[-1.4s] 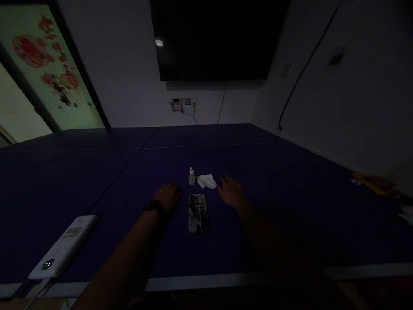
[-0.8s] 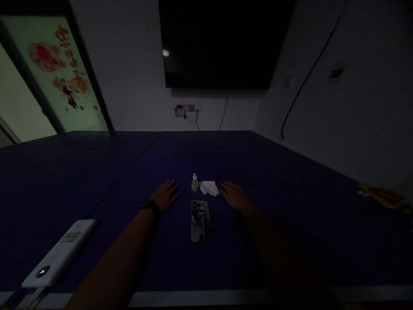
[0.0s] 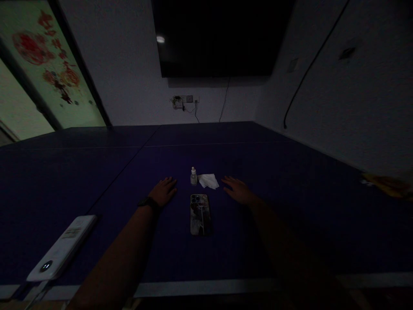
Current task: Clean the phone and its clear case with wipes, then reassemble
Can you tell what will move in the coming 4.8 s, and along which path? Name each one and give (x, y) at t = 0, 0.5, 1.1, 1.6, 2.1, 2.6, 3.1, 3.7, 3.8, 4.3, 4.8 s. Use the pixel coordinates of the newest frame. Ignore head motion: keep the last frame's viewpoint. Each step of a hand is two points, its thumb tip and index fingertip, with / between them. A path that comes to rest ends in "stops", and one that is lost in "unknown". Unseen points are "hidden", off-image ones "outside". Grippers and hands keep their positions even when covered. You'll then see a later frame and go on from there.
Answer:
right hand: (223, 189)/(220, 181) (222, 188)/(220, 181) (219, 185)/(218, 180) (221, 188)/(219, 182) (221, 189)/(219, 182) (221, 190)/(218, 182) (221, 190)/(218, 183) (221, 190)/(218, 183) (221, 189)/(218, 182) (220, 180)/(217, 177) (181, 208)/(197, 196)

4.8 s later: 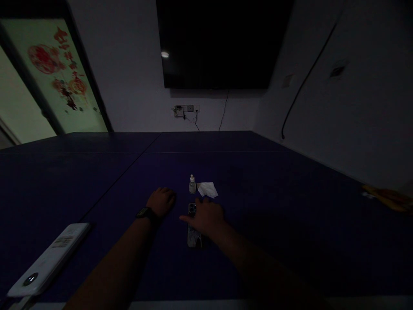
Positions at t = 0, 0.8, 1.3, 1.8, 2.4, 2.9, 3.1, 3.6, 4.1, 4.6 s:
blue smartphone: (197, 226) (208, 197) (199, 202) (199, 201) (196, 198) (197, 200) (197, 200) (195, 203) (197, 201) (198, 205)
clear patterned phone case: (197, 227) (208, 197) (199, 202) (199, 201) (196, 198) (197, 200) (197, 200) (195, 203) (197, 201) (198, 205)
left hand: (175, 197)/(177, 196) (182, 190)/(188, 195) (189, 193)/(204, 198) (189, 192)/(200, 191) (186, 191)/(199, 192) (187, 192)/(199, 191) (187, 191)/(200, 191) (187, 192)/(201, 196) (188, 191)/(196, 187) (190, 196)/(194, 191)
right hand: (179, 217)/(196, 205) (213, 182)/(195, 188) (205, 188)/(195, 189) (207, 186)/(201, 191) (204, 193)/(198, 194) stops

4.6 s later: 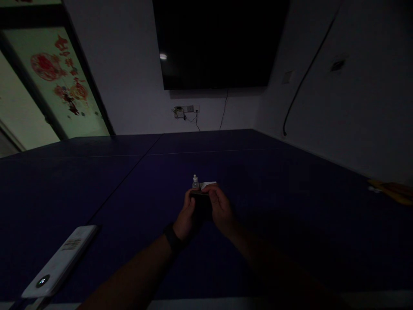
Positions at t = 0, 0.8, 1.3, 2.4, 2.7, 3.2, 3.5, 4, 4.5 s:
left hand: (194, 196)/(198, 191) (198, 201)/(200, 203) (192, 200)/(193, 204) (196, 202)/(195, 205) (194, 204)/(192, 208) (196, 208)/(195, 214) (198, 208)/(195, 215) stops
right hand: (208, 190)/(204, 191) (206, 198)/(201, 201) (204, 201)/(197, 203) (203, 200)/(196, 204) (200, 202)/(195, 205) (201, 206)/(196, 209) (204, 206)/(196, 209) (205, 210)/(198, 212) (208, 208)/(198, 213)

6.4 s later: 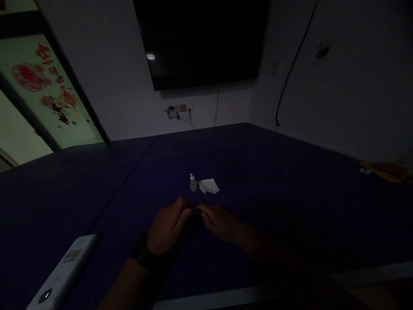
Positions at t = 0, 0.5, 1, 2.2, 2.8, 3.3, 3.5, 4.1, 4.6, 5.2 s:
blue smartphone: (196, 215) (195, 217) (194, 219) (204, 226) (200, 220) (202, 217) (206, 215) (208, 216) (208, 217) (209, 208)
clear patterned phone case: (196, 215) (195, 217) (194, 219) (204, 226) (198, 221) (198, 216) (201, 214) (201, 216) (201, 217) (205, 210)
left hand: (191, 209)/(188, 217) (191, 210)/(190, 222) (191, 211)/(190, 223) (203, 220)/(197, 229) (193, 202)/(192, 215) (193, 200)/(191, 209) (196, 209)/(198, 193) (197, 207)/(201, 200) (197, 205)/(197, 203) (198, 202)/(200, 202)
right hand: (199, 217)/(194, 219) (199, 218)/(195, 220) (199, 219)/(195, 221) (204, 211)/(204, 222) (188, 225)/(194, 204) (196, 227)/(196, 201) (198, 231)/(198, 199) (201, 237)/(199, 199) (203, 236)/(199, 201) (204, 206)/(199, 199)

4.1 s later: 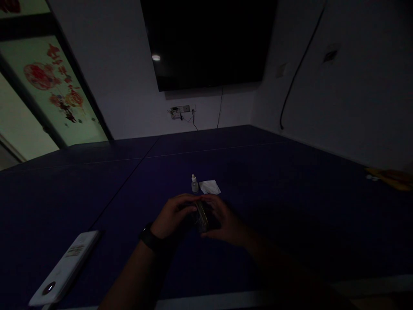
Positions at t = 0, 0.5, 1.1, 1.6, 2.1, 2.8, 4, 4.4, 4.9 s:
blue smartphone: (208, 217) (208, 218) (210, 210) (208, 207) (207, 210) (198, 217) (198, 235) (195, 232) (201, 228)
clear patterned phone case: (201, 217) (202, 218) (206, 211) (205, 208) (204, 210) (197, 217) (195, 235) (194, 232) (201, 228)
left hand: (197, 208)/(202, 202) (197, 206)/(198, 204) (199, 203)/(200, 203) (200, 203)/(202, 203) (197, 209)/(200, 207) (198, 209)/(199, 210) (190, 218)/(188, 230) (192, 212)/(191, 224) (197, 210)/(196, 223)
right hand: (201, 238)/(200, 200) (203, 237)/(199, 202) (204, 207)/(200, 200) (207, 205)/(206, 201) (205, 208)/(204, 205) (199, 220)/(196, 204) (190, 246)/(190, 223) (193, 228)/(190, 218) (195, 225)/(196, 222)

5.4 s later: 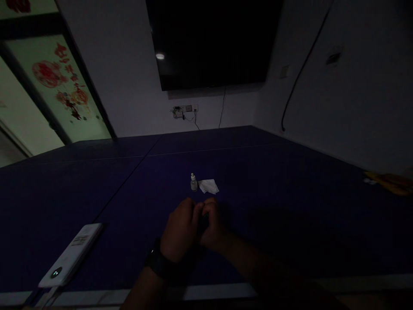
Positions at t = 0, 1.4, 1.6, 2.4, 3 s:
blue smartphone: (203, 223) (214, 210) (214, 212) (213, 218) (213, 220)
clear patterned phone case: (201, 223) (187, 215) (188, 216) (189, 222) (189, 223)
left hand: (198, 204)/(196, 215) (193, 196)/(184, 203) unknown
right hand: (190, 229)/(202, 218) (218, 186)/(208, 193) unknown

